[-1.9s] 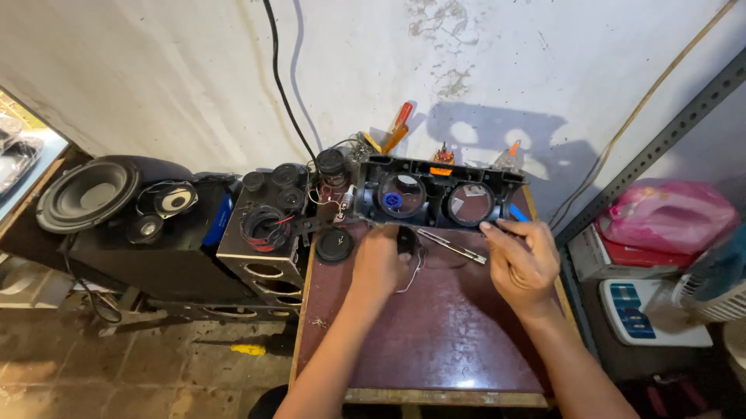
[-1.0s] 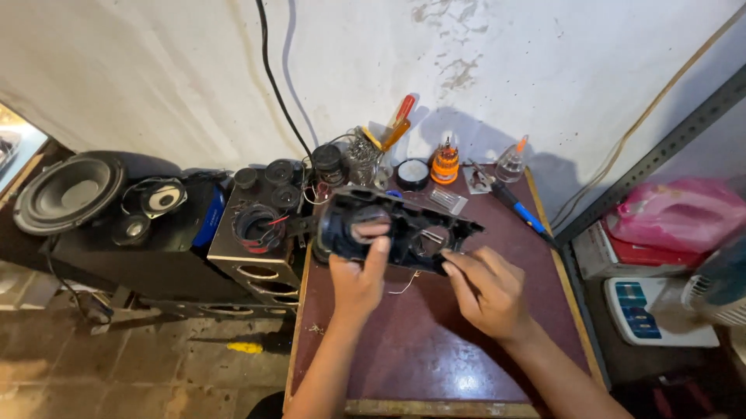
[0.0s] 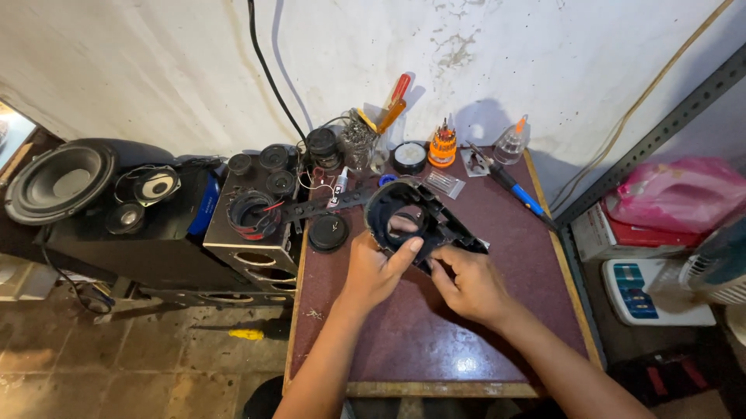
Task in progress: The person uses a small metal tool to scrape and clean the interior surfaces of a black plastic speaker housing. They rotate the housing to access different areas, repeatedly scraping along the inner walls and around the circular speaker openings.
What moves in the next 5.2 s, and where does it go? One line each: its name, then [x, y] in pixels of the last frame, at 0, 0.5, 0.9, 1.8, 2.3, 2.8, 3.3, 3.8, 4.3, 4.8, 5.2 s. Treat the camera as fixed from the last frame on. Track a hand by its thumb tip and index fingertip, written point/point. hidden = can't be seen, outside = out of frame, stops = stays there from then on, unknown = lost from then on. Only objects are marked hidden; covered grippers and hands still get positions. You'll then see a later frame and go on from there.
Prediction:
black plastic speaker housing: [422, 227] [422, 225] [413, 225] [414, 226] [415, 226] [415, 226] [412, 227] [405, 227] [408, 226] [401, 228] [327, 212]
left hand: [419, 238]/[411, 228] [419, 236]/[412, 227] [405, 229]/[405, 223] [397, 227]/[403, 219] [402, 230]/[405, 224] [402, 231]/[405, 222] [402, 230]/[406, 224] [394, 228]/[397, 223] [398, 227]/[400, 225] [379, 226]/[389, 224] [281, 228]/[309, 220]
right hand: [429, 261]/[425, 259] [437, 257]/[430, 254] [434, 265]/[428, 268] [441, 267]/[437, 264] [438, 271]/[436, 261] [433, 266]/[431, 268] [438, 274]/[439, 273] [453, 262]/[451, 264] [469, 246]/[460, 252] [513, 226]/[510, 220] [406, 277]/[420, 274]

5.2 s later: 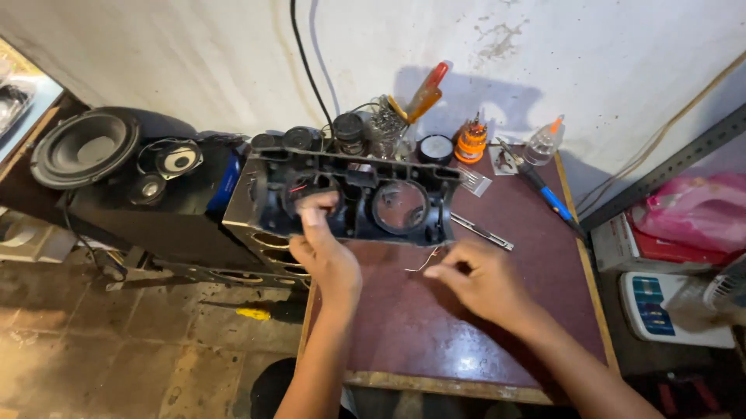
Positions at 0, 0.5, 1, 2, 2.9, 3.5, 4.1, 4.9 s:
black plastic speaker housing: [356, 199] [333, 244] [411, 284] [426, 290] [431, 284] [431, 284] [430, 281] [427, 277]
left hand: [309, 212]/[336, 206] [287, 257]/[318, 248] [389, 315]/[393, 287] [419, 304]/[411, 288] [420, 294]/[419, 286] [421, 295]/[421, 285] [419, 293]/[417, 284] [414, 295]/[411, 285]
right hand: [428, 271]/[443, 271] [375, 304]/[377, 296] [485, 263]/[473, 232] [453, 306]/[447, 295] [461, 296]/[453, 295] [479, 293]/[469, 296] [498, 282]/[494, 281] [362, 324]/[370, 332]

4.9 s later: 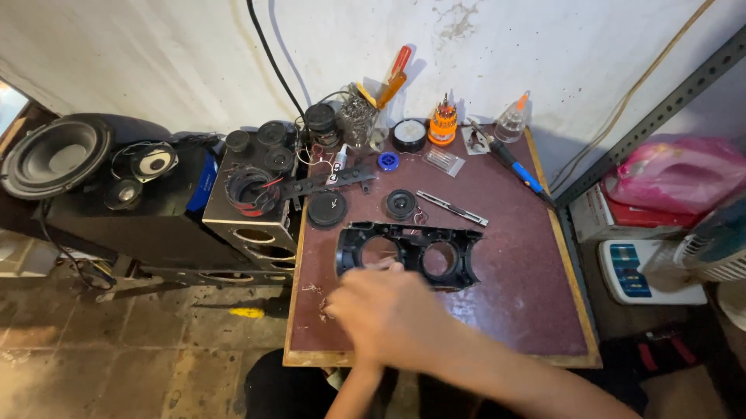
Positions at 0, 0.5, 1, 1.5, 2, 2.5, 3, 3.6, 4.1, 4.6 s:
black plastic speaker housing: [407, 255] [412, 258] [459, 187] [423, 205] [419, 207] [429, 208] [433, 177] [415, 171] [410, 171] [408, 168]
left hand: [395, 273]/[393, 264] [407, 269]/[405, 268] [386, 250]/[383, 227] [392, 193]/[407, 185] [415, 201]/[413, 190] [426, 204]/[421, 198] [437, 179]/[425, 171] [412, 164]/[412, 155] [410, 159]/[409, 148] [394, 153]/[400, 146]
right hand: [343, 302]/[351, 309] [464, 307]/[469, 272] [506, 241]/[490, 236] [474, 237]/[454, 232] [443, 260]/[435, 249] [429, 259]/[429, 253] [434, 235]/[434, 240] [431, 221]/[424, 224] [434, 211]/[423, 204] [434, 215]/[424, 213]

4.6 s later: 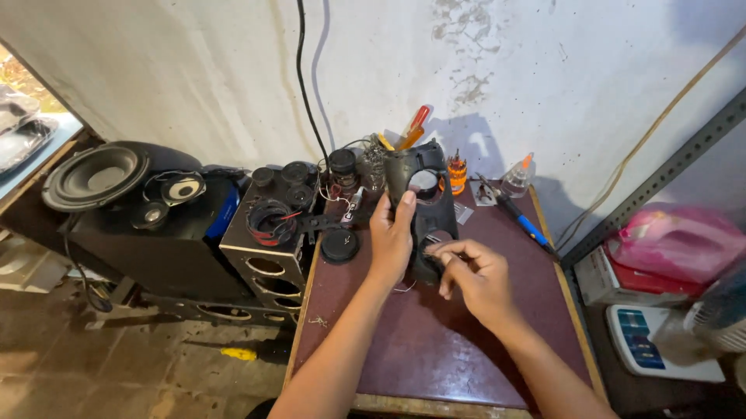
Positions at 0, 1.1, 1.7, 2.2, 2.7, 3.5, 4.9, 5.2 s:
black plastic speaker housing: [422, 209] [436, 214] [440, 219] [427, 216] [419, 207] [406, 196] [442, 217] [438, 216]
left hand: [411, 194]/[416, 189] [439, 203]/[438, 198] [444, 204]/[443, 201] [425, 193]/[427, 194] [403, 187]/[413, 184] [379, 180]/[392, 175] [447, 202]/[443, 197] [445, 203]/[440, 197]
right hand: [445, 255]/[435, 253] [431, 260]/[430, 246] [441, 257]/[439, 254] [455, 250]/[448, 248] [440, 272]/[440, 262] [398, 327]/[390, 320] [441, 274]/[439, 268] [439, 271]/[436, 266]

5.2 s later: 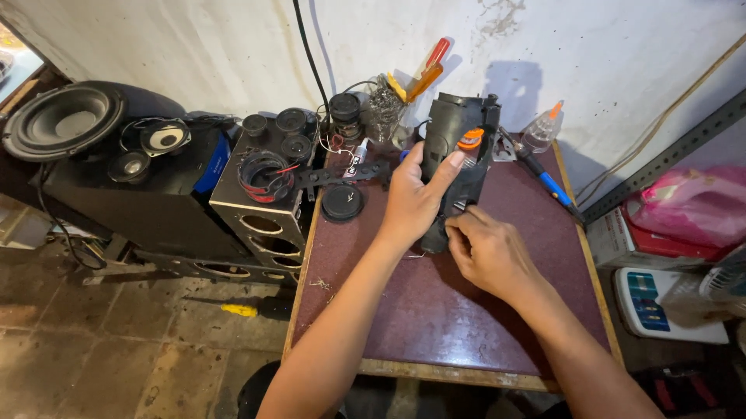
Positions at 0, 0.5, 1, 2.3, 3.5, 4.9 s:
black plastic speaker housing: [455, 171] [451, 170] [448, 169] [448, 171] [414, 146] [458, 171]
left hand: [467, 156]/[460, 149] [457, 155]/[453, 152] [456, 149]/[451, 142] [457, 152]/[450, 147] [386, 123]/[400, 118] [463, 158]/[461, 147]
right hand: [450, 233]/[448, 227] [455, 224]/[449, 221] [458, 216]/[452, 223] [474, 210]/[464, 211] [422, 296]/[421, 290] [460, 219]/[455, 213]

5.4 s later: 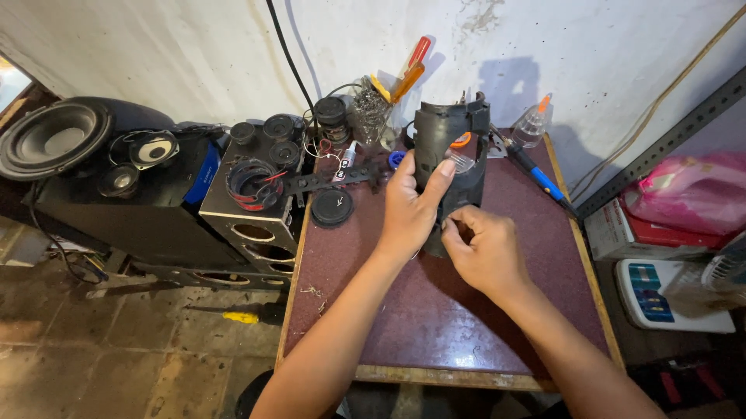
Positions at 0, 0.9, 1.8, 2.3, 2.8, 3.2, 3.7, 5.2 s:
black plastic speaker housing: [449, 172] [434, 174] [420, 163] [417, 160] [411, 157] [396, 151] [429, 155] [407, 188]
left hand: [453, 163]/[449, 158] [438, 152]/[436, 151] [404, 138]/[418, 136] [388, 135]/[405, 132] [383, 134]/[399, 131] [364, 133]/[380, 125] [399, 155]/[420, 124] [367, 212]/[384, 192]
right hand: [449, 221]/[447, 221] [455, 217]/[447, 214] [491, 195]/[490, 201] [485, 196]/[480, 207] [483, 196]/[486, 199] [504, 189]/[490, 215] [502, 180]/[478, 199] [473, 187]/[465, 210]

